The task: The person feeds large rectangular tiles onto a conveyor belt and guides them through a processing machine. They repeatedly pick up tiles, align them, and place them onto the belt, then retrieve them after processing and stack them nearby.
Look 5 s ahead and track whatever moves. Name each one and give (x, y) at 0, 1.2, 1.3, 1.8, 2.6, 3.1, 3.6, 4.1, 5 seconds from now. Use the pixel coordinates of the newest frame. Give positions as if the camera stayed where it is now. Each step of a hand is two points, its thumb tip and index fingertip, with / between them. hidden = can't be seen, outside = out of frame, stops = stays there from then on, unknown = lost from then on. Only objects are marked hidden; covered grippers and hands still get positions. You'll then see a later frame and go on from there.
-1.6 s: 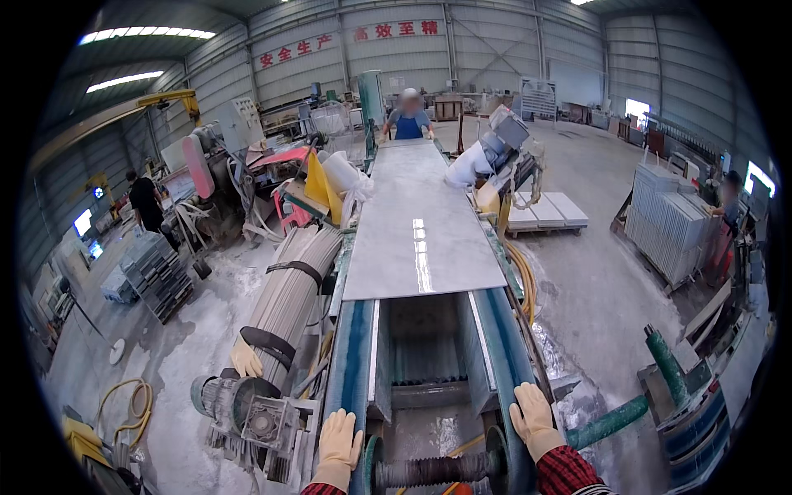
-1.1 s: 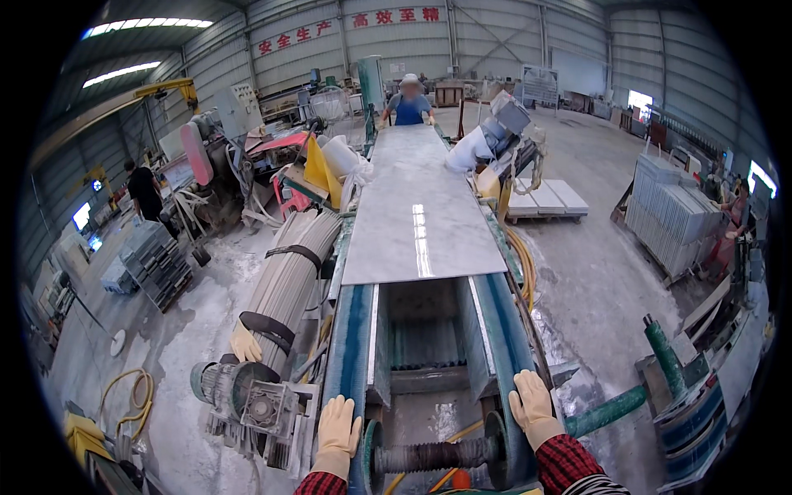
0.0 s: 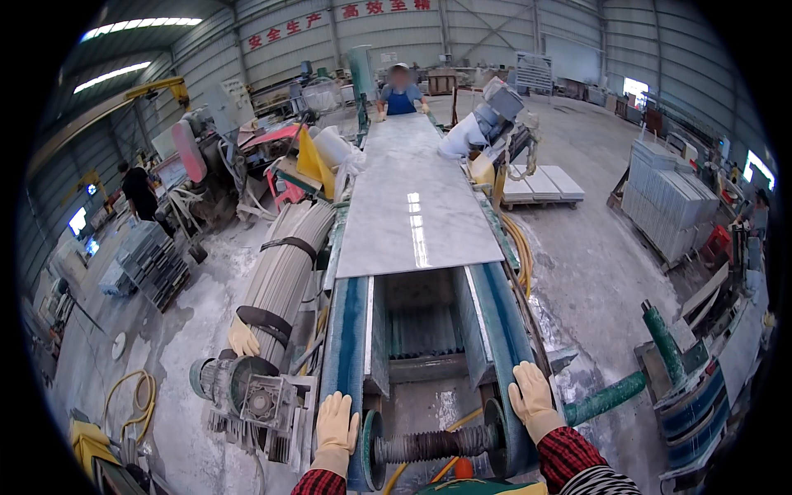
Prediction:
left hand: (357, 416)/(347, 397) (376, 413)/(363, 396) (377, 413)/(362, 397) (360, 425)/(348, 407) (357, 428)/(347, 410) (357, 434)/(347, 416) (358, 435)/(348, 417) (358, 438)/(349, 420) (360, 442)/(350, 424)

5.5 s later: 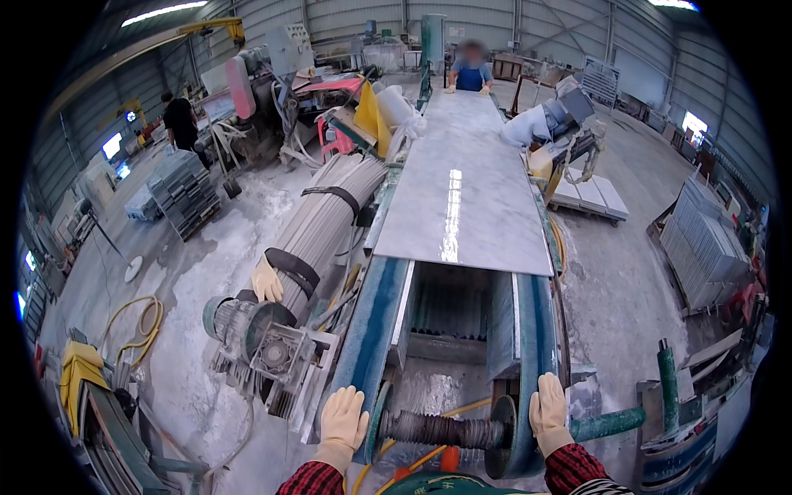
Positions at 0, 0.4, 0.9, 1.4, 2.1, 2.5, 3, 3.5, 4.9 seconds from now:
left hand: (367, 415)/(361, 394) (366, 417)/(360, 396) (366, 419)/(361, 398) (364, 418)/(359, 398) (377, 380)/(374, 359) (376, 382)/(371, 360) (371, 383)/(367, 363) (368, 380)/(364, 361) (359, 387)/(356, 367)
right hand: (535, 395)/(544, 379) (536, 397)/(544, 380) (536, 399)/(544, 382) (537, 398)/(544, 383) (536, 404)/(544, 388) (536, 405)/(543, 389) (536, 407)/(540, 395) (529, 409)/(537, 394) (530, 414)/(535, 408)

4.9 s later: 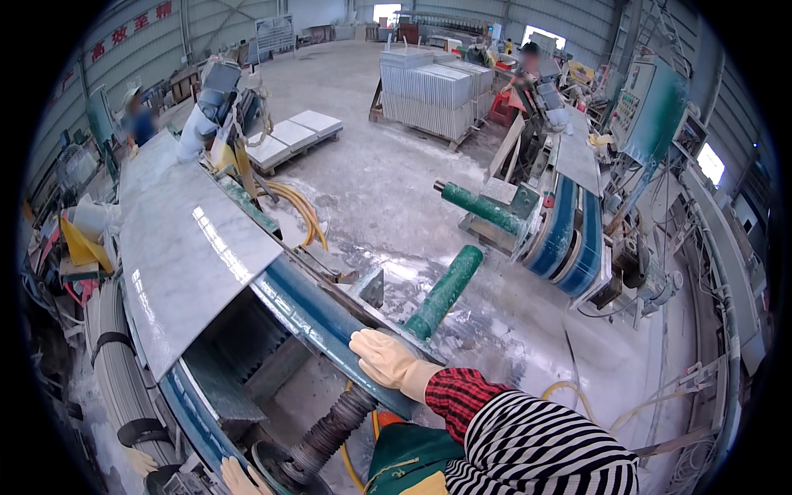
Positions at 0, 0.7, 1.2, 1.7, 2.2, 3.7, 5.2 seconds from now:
white marble rectangular tile: (196, 270) (196, 270) (196, 270) (196, 270) (196, 270) (214, 295) (325, 418)
left hand: (249, 468)/(232, 457) (252, 470)/(234, 460) (253, 473)/(236, 462) (255, 475)/(238, 465) (257, 476)/(240, 467) (283, 484)/(261, 475) (254, 431)/(237, 430)
right hand: (364, 359)/(360, 352) (369, 363)/(361, 352) (372, 364)/(365, 354) (373, 367)/(367, 356) (375, 368)/(368, 357) (235, 309)/(229, 317) (370, 465)/(365, 470)

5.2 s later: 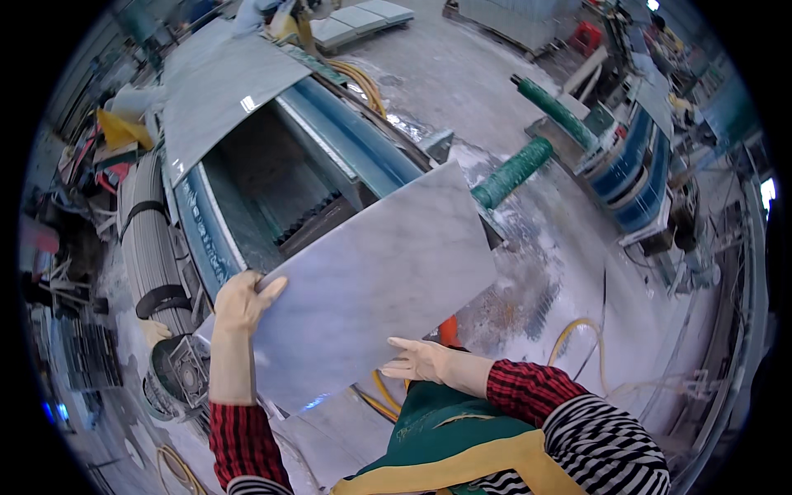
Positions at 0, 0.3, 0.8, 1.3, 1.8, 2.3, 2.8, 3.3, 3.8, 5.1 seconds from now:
white marble rectangular tile: (359, 285) (385, 285) (561, 159) (636, 188) (637, 194) (634, 193) (643, 166) (663, 140) (661, 135) (657, 127)
left hand: (281, 288)/(262, 287) (249, 326)/(230, 337) (413, 176)/(395, 189) (568, 178)/(546, 187) (571, 183)/(547, 196) (559, 224)/(550, 241) (583, 186)/(576, 197) (616, 182)/(622, 164) (626, 175)/(632, 163) (630, 154)/(634, 144)
right hand: (397, 344)/(388, 350) (400, 356)/(381, 345) (538, 216)/(525, 235) (633, 210)/(626, 211) (620, 282)/(603, 282) (613, 298)/(598, 306) (639, 247)/(627, 254) (636, 208)/(642, 204) (636, 190)/(641, 182) (642, 168)/(647, 160)

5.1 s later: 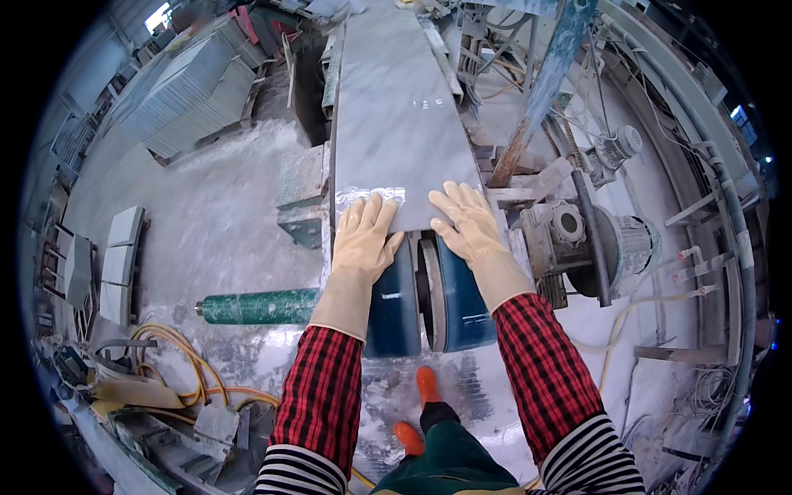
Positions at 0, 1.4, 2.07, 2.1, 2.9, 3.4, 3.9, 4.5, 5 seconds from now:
white marble rectangular tile: (398, 134) (388, 116) stops
left hand: (399, 236)/(392, 204) outside outside outside outside outside outside outside outside
right hand: (437, 223)/(435, 195) (460, 387)/(460, 371) (532, 424)/(534, 412) (530, 421)/(532, 409) outside outside outside stops

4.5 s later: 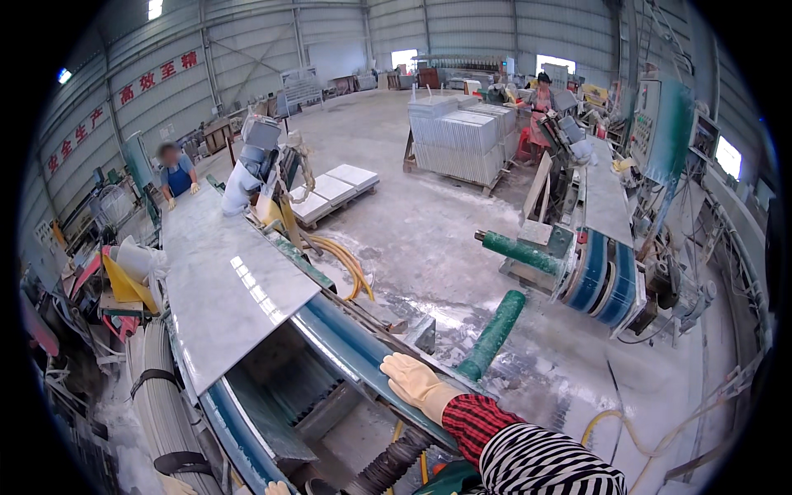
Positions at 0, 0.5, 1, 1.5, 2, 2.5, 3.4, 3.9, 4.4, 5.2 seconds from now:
left hand: outside/(281, 483) outside/(284, 487) outside/(284, 488) outside/(285, 490) outside/(286, 490) outside/(288, 493) outside outside stops
right hand: (393, 380)/(384, 368) (395, 381)/(388, 372) (397, 383)/(388, 373) (399, 384)/(390, 374) (401, 386)/(392, 376) (400, 388)/(393, 378) (400, 385)/(397, 382) (402, 386)/(397, 379) (406, 386)/(399, 379) (411, 387)/(403, 379)

